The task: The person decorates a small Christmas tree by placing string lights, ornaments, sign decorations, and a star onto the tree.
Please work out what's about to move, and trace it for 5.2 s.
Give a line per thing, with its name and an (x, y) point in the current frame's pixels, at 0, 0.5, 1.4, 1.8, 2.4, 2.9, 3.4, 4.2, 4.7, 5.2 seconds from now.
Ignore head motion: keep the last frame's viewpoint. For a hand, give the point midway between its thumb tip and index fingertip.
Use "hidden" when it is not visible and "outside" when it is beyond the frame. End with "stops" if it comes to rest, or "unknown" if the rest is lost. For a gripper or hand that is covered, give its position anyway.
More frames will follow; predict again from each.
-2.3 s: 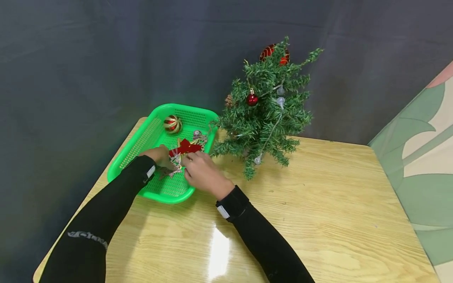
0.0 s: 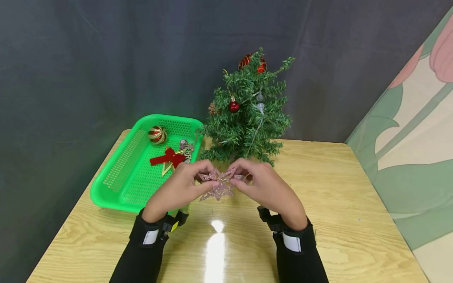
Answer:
pink glitter star ornament: (218, 186) (217, 211) (217, 201) (226, 182) (247, 179) (244, 171) (243, 175) stops
left hand: (222, 184) (215, 210) (238, 184) (233, 158) (247, 153) (250, 149) (246, 146) (232, 147) (228, 190) (233, 181)
right hand: (233, 179) (258, 200) (248, 184) (250, 160) (266, 154) (266, 145) (264, 146) (280, 151) (288, 154) (272, 151)

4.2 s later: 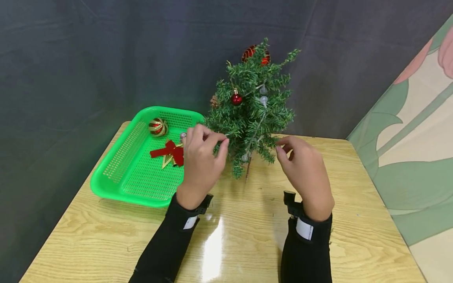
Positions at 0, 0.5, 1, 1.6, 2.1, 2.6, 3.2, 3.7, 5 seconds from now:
left hand: (234, 141) (229, 184) (234, 176) (238, 162) (238, 161) (237, 153) (227, 150) (222, 153) (168, 122)
right hand: (283, 146) (289, 149) (273, 147) (266, 143) (264, 144) (264, 148) (262, 162) (256, 168) (190, 169)

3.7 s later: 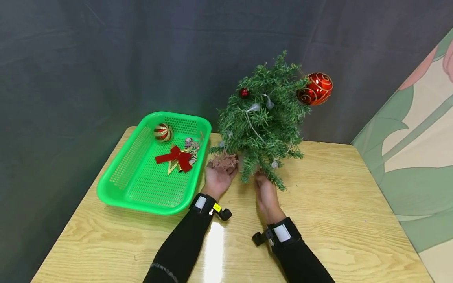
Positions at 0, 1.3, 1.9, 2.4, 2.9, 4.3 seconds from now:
red and gold striped ball ornament: (163, 133) (163, 133) (169, 133) (174, 133) (183, 148) (221, 182)
left hand: (227, 157) (175, 128) (173, 131) (182, 126) (184, 133) (236, 160)
right hand: (263, 173) (199, 175) (187, 146) (190, 141) (205, 157) (236, 158)

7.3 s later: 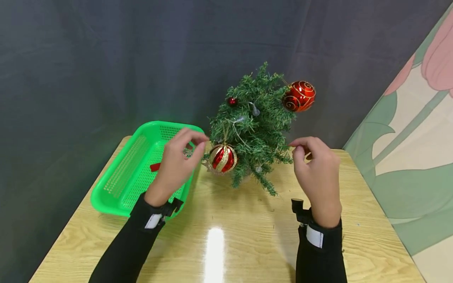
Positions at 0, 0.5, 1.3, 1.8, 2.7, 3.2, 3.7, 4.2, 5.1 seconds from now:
red velvet bow: (155, 167) (155, 167) (155, 167) (174, 165) (171, 170) (178, 191) (199, 200) (245, 160) (244, 134)
left hand: (212, 144) (237, 214) (177, 163) (178, 165) (171, 169) (179, 197) (202, 207) (236, 168) (238, 130)
right hand: (302, 146) (303, 154) (200, 187) (184, 174) (188, 170) (196, 194) (211, 206) (259, 161) (257, 137)

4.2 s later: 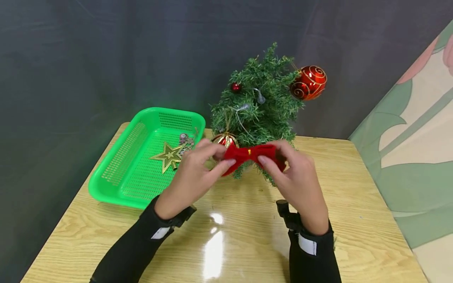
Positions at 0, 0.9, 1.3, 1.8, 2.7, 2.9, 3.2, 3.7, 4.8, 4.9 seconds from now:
red velvet bow: (249, 155) (249, 124) (246, 124) (249, 125) stops
left hand: (239, 161) (241, 119) (241, 121) (238, 124) (175, 152) (165, 165) (170, 173) (177, 149) (193, 144) (193, 147)
right hand: (264, 154) (262, 128) (257, 133) (264, 144) (279, 180) (277, 182) (256, 196) (196, 183) (184, 181) (185, 180)

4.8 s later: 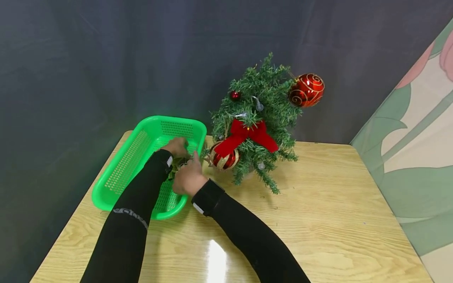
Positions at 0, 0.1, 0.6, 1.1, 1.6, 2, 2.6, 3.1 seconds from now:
Merry Christmas sign ornament: hidden hidden (179, 155) (180, 141) (207, 168) (224, 187) (250, 187) (266, 181)
left hand: (195, 151) (195, 154) (189, 143) (177, 126) (196, 153) (211, 169) (242, 181) (272, 154)
right hand: (186, 188) (187, 187) (185, 175) (193, 164) (238, 168) (240, 193) (261, 171) (276, 149)

